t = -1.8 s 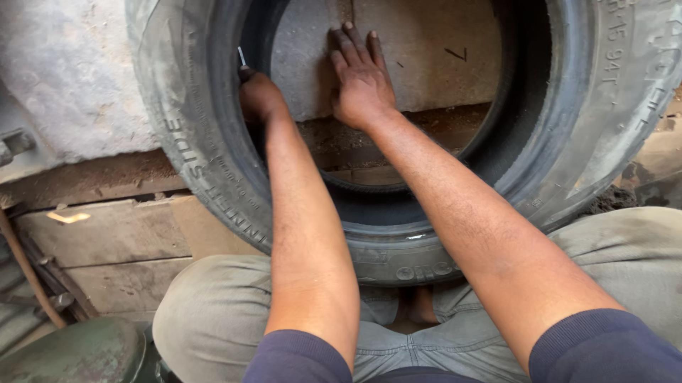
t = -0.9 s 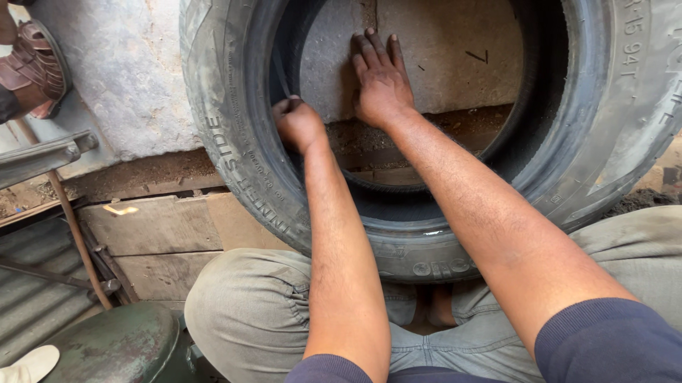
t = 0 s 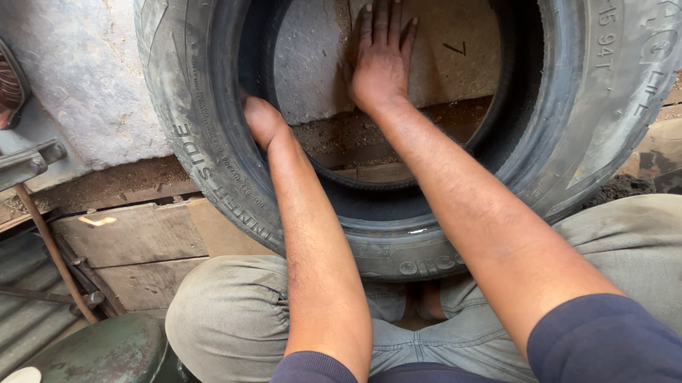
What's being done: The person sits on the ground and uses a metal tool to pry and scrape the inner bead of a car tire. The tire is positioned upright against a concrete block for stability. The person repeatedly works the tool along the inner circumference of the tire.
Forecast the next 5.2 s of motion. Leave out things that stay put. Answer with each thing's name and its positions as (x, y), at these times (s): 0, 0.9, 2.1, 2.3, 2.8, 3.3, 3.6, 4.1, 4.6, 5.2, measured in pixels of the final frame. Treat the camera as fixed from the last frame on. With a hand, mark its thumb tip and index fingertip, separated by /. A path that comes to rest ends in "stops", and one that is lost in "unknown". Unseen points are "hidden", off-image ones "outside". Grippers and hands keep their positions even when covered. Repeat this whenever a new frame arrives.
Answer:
hooked metal tool: (244, 98) (252, 90) (256, 72) (261, 76) (273, 69) hidden hidden hidden hidden hidden
left hand: (239, 89)/(231, 89) (232, 102)/(246, 85) (273, 96)/(256, 86) (275, 98)/(259, 88) (279, 97)/(264, 89) (282, 93)/(268, 86) (278, 90)/(264, 81) unknown
right hand: (344, 57)/(372, 8) (342, 64)/(372, 6) (339, 62)/(368, 0) (346, 78)/(362, 2) (389, 94)/(369, 19) (381, 103)/(385, 9) (383, 104)/(385, 10) (386, 103)/(386, 8) stops

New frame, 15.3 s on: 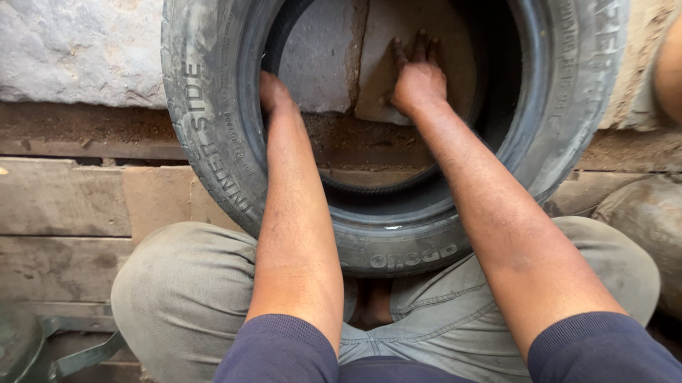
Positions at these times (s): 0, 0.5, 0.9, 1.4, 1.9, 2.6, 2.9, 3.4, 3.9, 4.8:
hooked metal tool: (262, 56) (267, 58) (270, 60) (272, 55) (268, 56) (261, 56) (273, 55) (368, 67) (455, 109) (380, 223)
left hand: (252, 67)/(250, 69) (258, 67)/(256, 68) (258, 69)/(256, 69) (257, 69)/(257, 69) (258, 68)/(259, 66) (255, 64)/(256, 61) (298, 60)/(299, 54) (374, 104)/(366, 102) (405, 189)/(394, 177) (315, 118)/(273, 90)
right hand: (384, 104)/(397, 40) (443, 68)/outside (449, 66)/(469, 25) (448, 58)/(465, 16) (447, 53)/(464, 16) (448, 52)/(467, 28) (448, 76)/(457, 22) (397, 81)/(409, 93) (435, 135)/(427, 126) (403, 237)/(385, 217)

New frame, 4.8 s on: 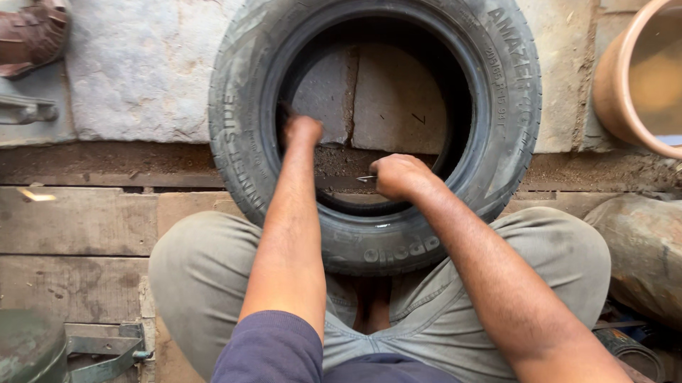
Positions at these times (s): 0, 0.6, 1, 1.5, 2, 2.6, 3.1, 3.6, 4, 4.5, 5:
black car tire: (375, 112) (375, 112) (375, 112) (375, 112) (375, 122) (377, 131) (374, 130) (369, 132) (374, 133) (375, 134) (379, 136)
hooked metal tool: (369, 178) (360, 159) (359, 157) (358, 149) (443, 41) (447, 45) (458, 32) (451, 32) (453, 34) stops
left hand: (317, 122)/(285, 105) (293, 107)/(276, 107) (291, 107)/(277, 109) (291, 107)/(281, 113) (296, 103)/(284, 110) (297, 107)/(280, 112) (294, 106)/(281, 109) (289, 105)/(275, 107) (293, 107)/(279, 109) (307, 99)/(279, 108) (309, 98)/(289, 101)
right hand: (387, 183)/(373, 176) (378, 157)/(366, 154) (378, 155)/(366, 156) (375, 147)/(367, 149) (433, 52)/outside (445, 64)/outside (446, 60)/outside (445, 61)/outside (446, 62)/outside (447, 63)/outside (450, 62)/outside

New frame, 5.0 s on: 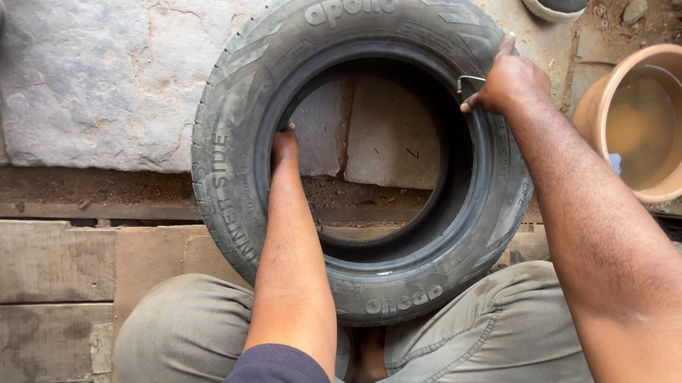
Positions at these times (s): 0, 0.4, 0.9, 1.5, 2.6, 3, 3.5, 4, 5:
black car tire: (367, 155) (361, 148) (362, 140) (367, 131) (373, 130) (373, 149) (373, 184) (377, 192) (383, 211)
hooked metal tool: (471, 79) (465, 67) (462, 60) (463, 54) (462, 50) (474, 73) (484, 108) (398, 245) (390, 242)
left hand: (292, 120)/(269, 121) (287, 122)/(264, 124) (281, 119)/(265, 114) (284, 114)/(260, 112) (299, 127)/(273, 114) (332, 142)/(308, 136) (298, 205)/(266, 184) (372, 284)/(348, 252) (276, 237)/(247, 224)
right hand: (460, 110)/(518, 30) (456, 97)/(514, 17) (456, 92)/(503, 35) (456, 85)/(496, 46) (459, 82)/outside (464, 104)/(526, 23) (470, 142)/(515, 86) (406, 258)/(411, 245) (386, 262)/(404, 250)

